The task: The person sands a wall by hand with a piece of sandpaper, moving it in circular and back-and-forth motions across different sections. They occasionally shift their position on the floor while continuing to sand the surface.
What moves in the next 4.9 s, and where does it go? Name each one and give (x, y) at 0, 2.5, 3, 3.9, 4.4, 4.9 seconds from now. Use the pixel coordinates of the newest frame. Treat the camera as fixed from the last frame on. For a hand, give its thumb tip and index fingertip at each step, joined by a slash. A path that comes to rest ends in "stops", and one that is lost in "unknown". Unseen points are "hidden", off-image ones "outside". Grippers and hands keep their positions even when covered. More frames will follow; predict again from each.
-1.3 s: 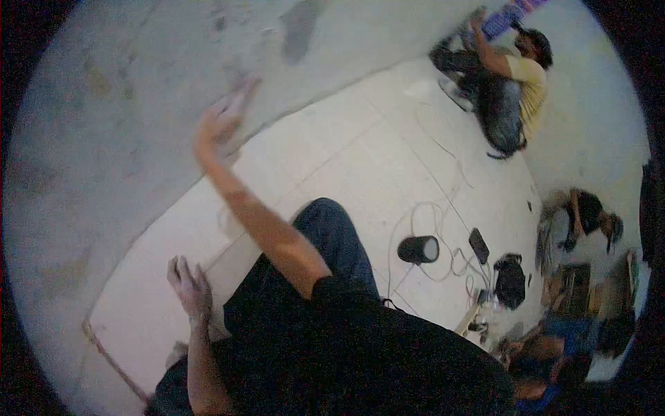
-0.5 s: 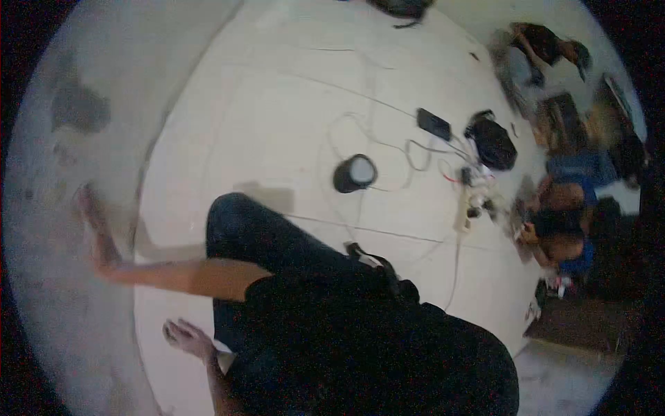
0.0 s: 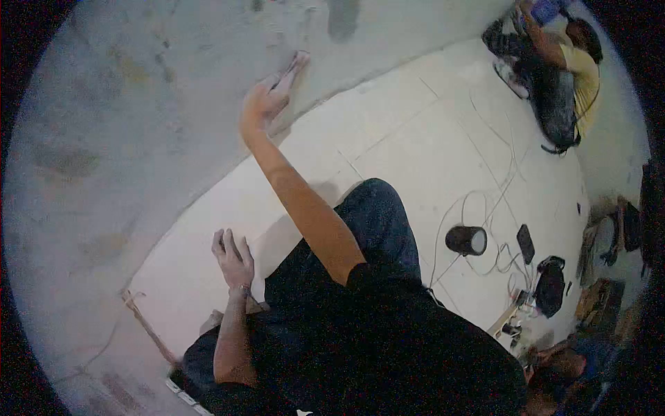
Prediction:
folded piece of sandpaper: (291, 68) (142, 17) (96, 49) (79, 104) (124, 131) (164, 125)
right hand: (268, 82)/(291, 66) (170, 67)/(182, 26) (119, 71)/(72, 55) (101, 116)/(58, 127) (139, 135)/(101, 137) (178, 139)/(140, 127)

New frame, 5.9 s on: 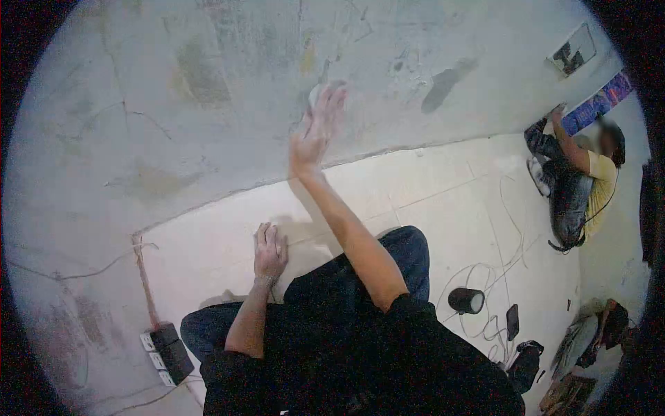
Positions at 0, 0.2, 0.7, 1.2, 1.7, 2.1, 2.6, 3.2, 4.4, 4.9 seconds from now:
folded piece of sandpaper: (326, 98) (350, 91) (334, 123) (342, 124) (355, 99) (351, 105) (355, 98) (333, 124) (338, 113) (335, 127)
right hand: (310, 109)/(335, 83) (324, 99)/(351, 76) (323, 128)/(341, 104) (328, 131)/(340, 106) (331, 115)/(352, 86) (331, 115)/(348, 90) (334, 113)/(350, 87) (315, 131)/(326, 106) (315, 125)/(325, 97) (316, 133)/(325, 106)

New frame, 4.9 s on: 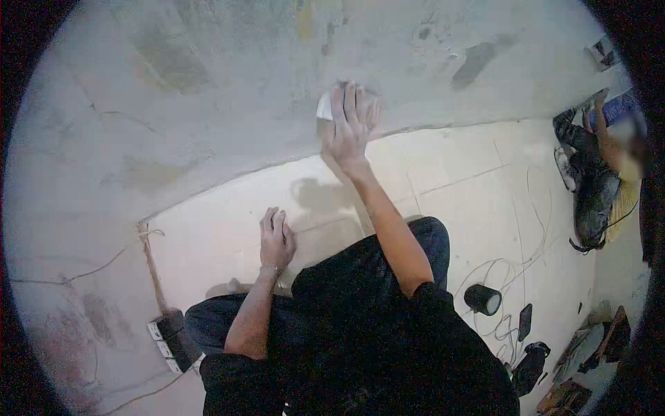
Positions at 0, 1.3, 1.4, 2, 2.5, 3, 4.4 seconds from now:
folded piece of sandpaper: (346, 105) (361, 96) (363, 78) (399, 23) (393, 26) (383, 37) (376, 55)
right hand: (323, 111)/(333, 80) (343, 106)/(355, 75) (345, 88)/(360, 55) (357, 43)/(388, 8) (360, 47)/(387, 7) (350, 53)/(378, 14) (360, 66)/(371, 30)

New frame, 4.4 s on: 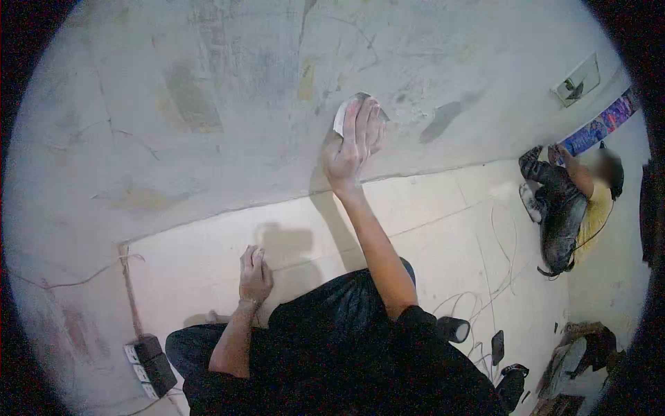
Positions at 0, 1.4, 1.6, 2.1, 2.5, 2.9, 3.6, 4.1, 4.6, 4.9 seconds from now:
folded piece of sandpaper: (359, 116) (370, 100) (389, 70) (423, 48) (450, 50) (424, 57) (460, 67) (469, 61) (410, 64) (474, 54)
right hand: (346, 125)/(359, 95) (351, 104)/(371, 72) (363, 89)/(385, 54) (376, 65)/(410, 28) (396, 62)/(424, 33) (383, 81)/(401, 43) (397, 87)/(409, 58) (434, 74)/(456, 50) (409, 80)/(411, 49) (442, 68)/(461, 39)

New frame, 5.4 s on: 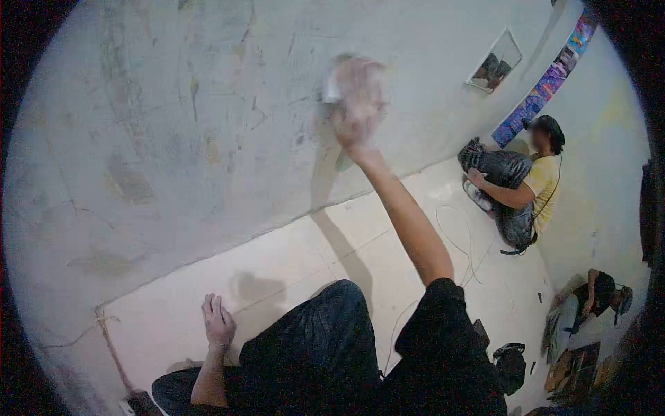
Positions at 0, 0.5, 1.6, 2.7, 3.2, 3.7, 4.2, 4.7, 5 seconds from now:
folded piece of sandpaper: (352, 81) (327, 107) (322, 140) (320, 165) (299, 192) (377, 142) (357, 162) (338, 182) (385, 150)
right hand: (338, 98)/(338, 71) (338, 113)/(334, 89) (331, 143)/(336, 121) (309, 176)/(315, 155) (298, 203)/(296, 181) (360, 145)/(380, 134) (354, 163)/(366, 159) (337, 177)/(349, 171) (380, 143)/(390, 137)

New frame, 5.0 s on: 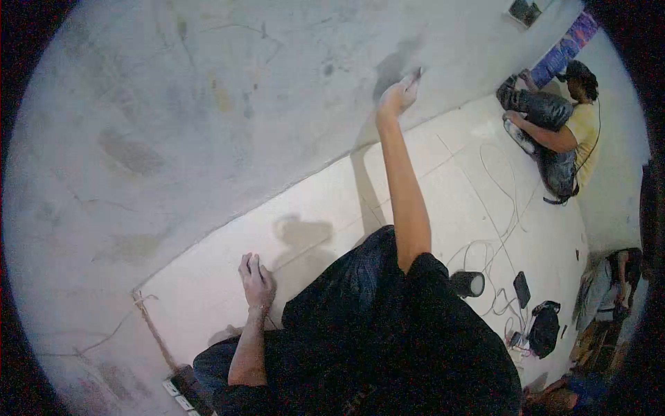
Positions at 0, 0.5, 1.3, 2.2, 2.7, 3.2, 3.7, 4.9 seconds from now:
folded piece of sandpaper: (412, 79) (369, 83) (296, 192) (113, 162) (34, 251) (127, 190) hidden (29, 253)
left hand: (261, 268)/(257, 256) (264, 268)/(256, 256) outside outside stops
right hand: (405, 71)/(416, 65) (350, 104)/(352, 79) (300, 197)/(294, 189) (142, 172)/(100, 186) (50, 251)/(34, 264) (144, 190)/(110, 208) unknown

